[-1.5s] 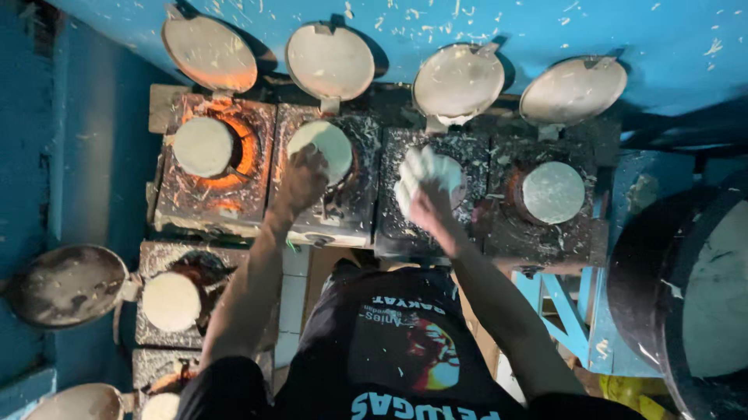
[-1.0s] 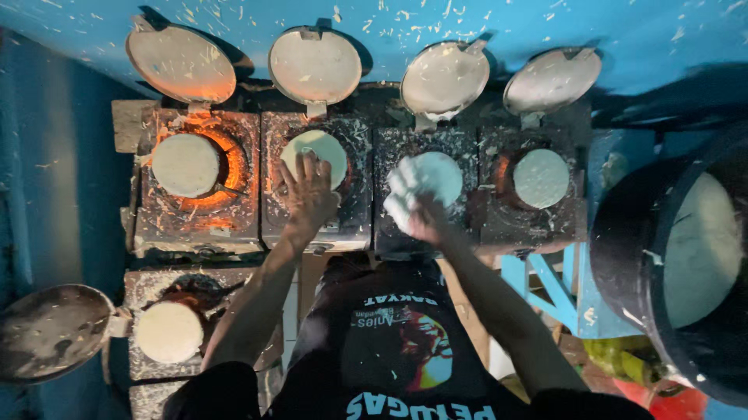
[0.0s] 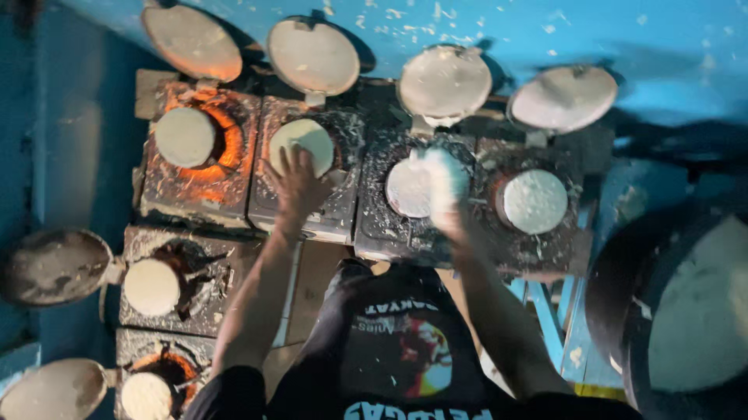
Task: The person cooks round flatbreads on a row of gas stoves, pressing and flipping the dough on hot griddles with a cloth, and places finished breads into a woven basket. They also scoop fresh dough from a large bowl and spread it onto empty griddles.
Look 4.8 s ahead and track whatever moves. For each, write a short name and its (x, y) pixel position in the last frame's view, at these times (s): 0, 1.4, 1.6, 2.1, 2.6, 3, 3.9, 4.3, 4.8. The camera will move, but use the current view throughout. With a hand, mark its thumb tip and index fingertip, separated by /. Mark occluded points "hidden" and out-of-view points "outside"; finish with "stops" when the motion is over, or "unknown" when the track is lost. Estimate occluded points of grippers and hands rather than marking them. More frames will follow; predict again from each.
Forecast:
white lump of dough: (442, 181) (343, 131) (321, 142) (302, 150) (341, 134) (334, 154) (229, 118) (212, 164) (193, 140)
stack of thin round flatbreads: (302, 148) (167, 281) (171, 280) (147, 289) (147, 289) (147, 289) (164, 282) stops
left hand: (330, 176)/(307, 146) (195, 309)/(178, 292) (204, 311)/(183, 291) (189, 231)/(179, 211) (230, 159)/(202, 129) (166, 126)/(162, 118) (192, 300)/(174, 286) (201, 283)/(167, 274) (190, 285)/(176, 280)
right hand: (435, 173)/(426, 162) (335, 149)/(341, 133) (308, 161)/(310, 145) (292, 154)/(292, 140) (343, 114)/(340, 110) (326, 124)/(323, 122) (232, 139)/(240, 126) (211, 177)/(217, 165) (192, 161)/(196, 152)

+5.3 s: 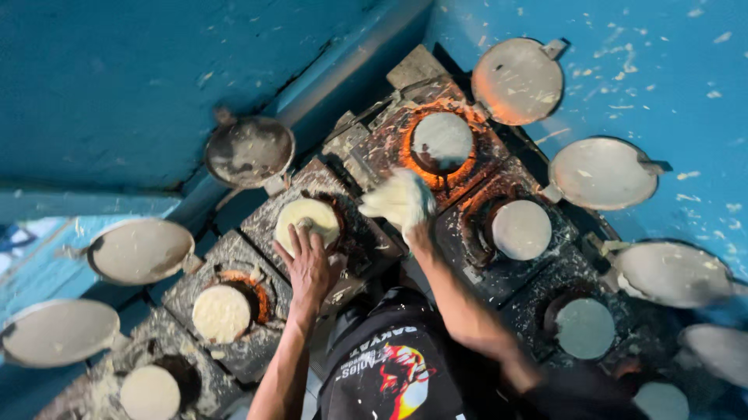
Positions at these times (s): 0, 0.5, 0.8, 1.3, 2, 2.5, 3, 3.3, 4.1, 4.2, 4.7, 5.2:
white lump of dough: (400, 199) (408, 234) (309, 203) (331, 190) (300, 231) (339, 200) (313, 277) (220, 293) (223, 327) (238, 300) (248, 273) (219, 307)
stack of thin round flatbreads: (307, 225) (253, 219) (216, 303) (226, 298) (216, 300) (220, 301) (144, 332) (94, 385) (147, 382) (145, 384) (148, 380) (149, 379)
left hand: (336, 257)/(316, 235) (250, 252)/(228, 230) (228, 317)/(215, 295) (245, 326)/(236, 308) (250, 301)/(227, 296) (267, 297)/(233, 297) (137, 350)/(134, 339) (122, 403)/(106, 395) (183, 392)/(162, 382) (180, 393)/(159, 384) (186, 387)/(165, 382) (182, 385)/(167, 379)
right hand: (377, 194)/(377, 187) (404, 211)/(392, 212) (304, 215)/(293, 192) (326, 205)/(334, 196) (291, 218)/(295, 204) (347, 171)/(328, 174) (298, 250)/(287, 253) (219, 304)/(212, 296) (217, 337)/(202, 317) (226, 310)/(214, 288) (237, 285)/(231, 264) (212, 328)/(198, 321)

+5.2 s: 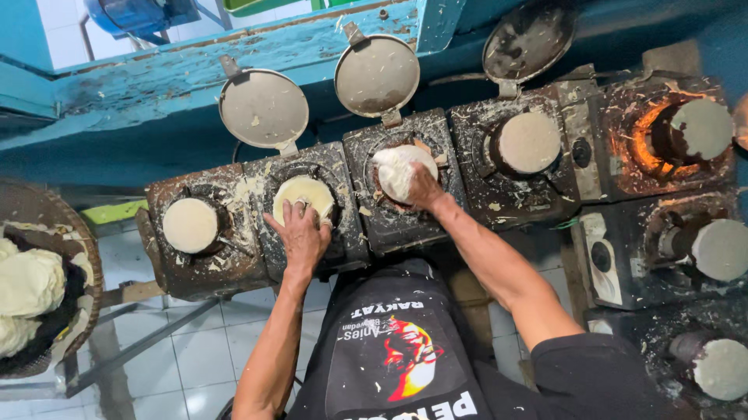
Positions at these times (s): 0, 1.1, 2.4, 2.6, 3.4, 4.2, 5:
white lump of dough: (397, 174) (399, 215) (314, 203) (333, 198) (269, 225) (305, 253) (215, 296)
stack of thin round flatbreads: (303, 202) (234, 175) (206, 211) (204, 210) (201, 216) (129, 211) outside
left hand: (324, 224)/(314, 211) (212, 198)/(203, 181) (221, 240)/(209, 223) (217, 239)/(208, 226) (217, 245)/(206, 229) (84, 237)/(96, 228) outside
right hand: (379, 189)/(371, 176) (401, 183)/(380, 185) (306, 213)/(302, 198) (307, 210)/(302, 195) (265, 239)/(251, 219) (312, 224)/(295, 217) (216, 268)/(210, 258)

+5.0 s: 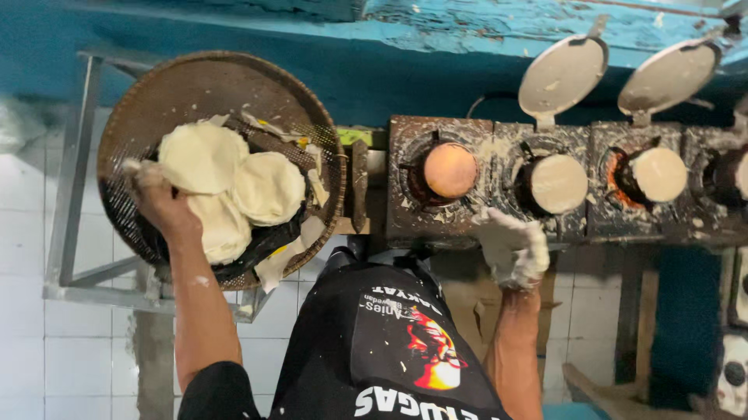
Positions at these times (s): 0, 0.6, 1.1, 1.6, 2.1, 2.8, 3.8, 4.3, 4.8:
white lump of dough: (512, 246) (439, 166) (436, 178) (447, 173) (513, 173) (603, 255) outside outside outside
left hand: (155, 174)/(133, 160) (309, 279)/(302, 262) (296, 296)/(294, 285) (319, 302)/(320, 300) (342, 294)/(333, 283) (486, 313)/(494, 304) outside outside outside
right hand: (534, 220)/(505, 209) (424, 192)/(427, 189) (417, 191)/(419, 177) (423, 176)/(425, 161) (540, 154)/(509, 149) (627, 237)/(590, 227) outside outside outside

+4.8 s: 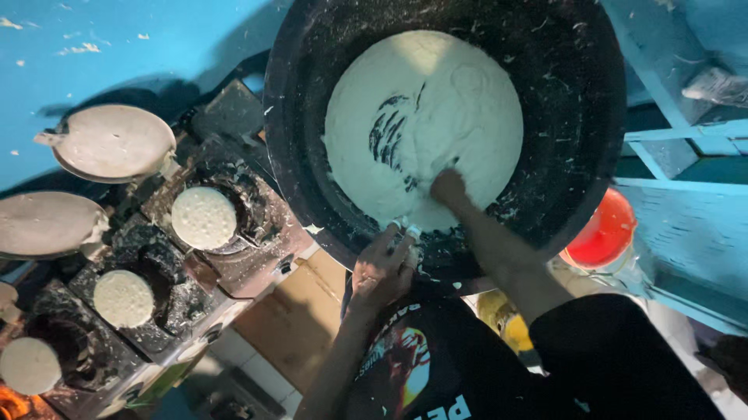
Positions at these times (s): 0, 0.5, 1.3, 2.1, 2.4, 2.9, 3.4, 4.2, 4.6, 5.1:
white lump of dough: (496, 199) (488, 198) (561, 158) (477, 140) (444, 155) (243, 185) (220, 199) (240, 228) (190, 225) (243, 218)
stack of thin round flatbreads: (203, 218) (203, 218) (203, 218) (203, 218) (202, 208) (124, 289) (116, 292) (119, 285) (112, 287) (112, 290)
left hand: (411, 252)/(413, 231) (414, 254)/(420, 241) (398, 263)/(408, 240) (178, 207)/(156, 205) (214, 213)/(177, 194) (114, 299)/(82, 297) (152, 291)/(114, 291) (168, 286)/(128, 279) (145, 288)/(131, 282) (160, 293)/(123, 283)
right hand: (434, 179)/(441, 176) (478, 194)/(465, 200) (608, 132)/(575, 116) (497, 119)/(469, 109) (475, 132)/(452, 122) (232, 181)/(223, 172) (217, 223)/(212, 206) (242, 232)/(227, 220) (179, 235)/(160, 217) (224, 214)/(216, 199)

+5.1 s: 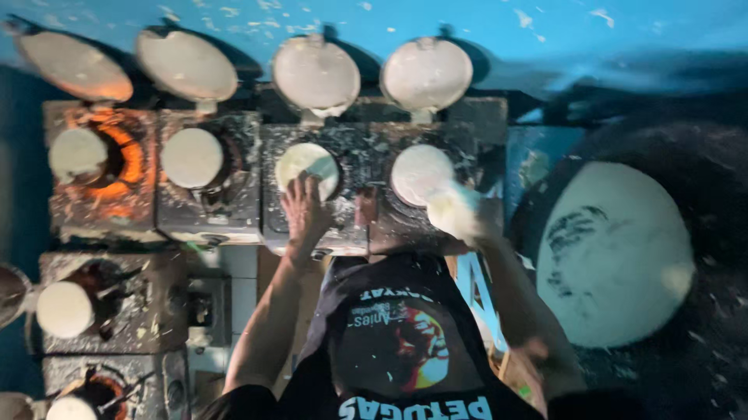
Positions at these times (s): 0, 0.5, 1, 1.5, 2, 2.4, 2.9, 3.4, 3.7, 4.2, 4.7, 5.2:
white lump of dough: (456, 212) (424, 177) (314, 182) (339, 182) (330, 173) (307, 175) (344, 152) (232, 163) (187, 168) (180, 163) (181, 166) (205, 174)
stack of thin round flatbreads: (306, 171) (212, 135) (196, 155) (203, 154) (203, 155) (201, 156) (192, 154) (29, 123) (71, 151) (78, 152) (69, 148) (67, 151)
left hand: (331, 204)/(315, 173) (202, 148)/(200, 135) (207, 184)/(205, 167) (216, 175)/(206, 158) (219, 183)/(210, 161) (215, 183)/(208, 163) (216, 171)/(193, 155) (56, 136)/(49, 126) (95, 168)/(83, 149) (122, 150)/(86, 142) (95, 148)/(87, 145) (107, 150)/(66, 137)
right hand: (447, 198)/(449, 182) (404, 174)/(402, 166) (309, 197)/(302, 186) (333, 198)/(328, 187) (318, 188)/(311, 178) (300, 171)/(295, 157) (331, 147)/(328, 132) (225, 165)/(212, 159) (176, 185)/(168, 165) (159, 178)/(160, 150) (164, 179)/(164, 158) (174, 171)/(185, 158)

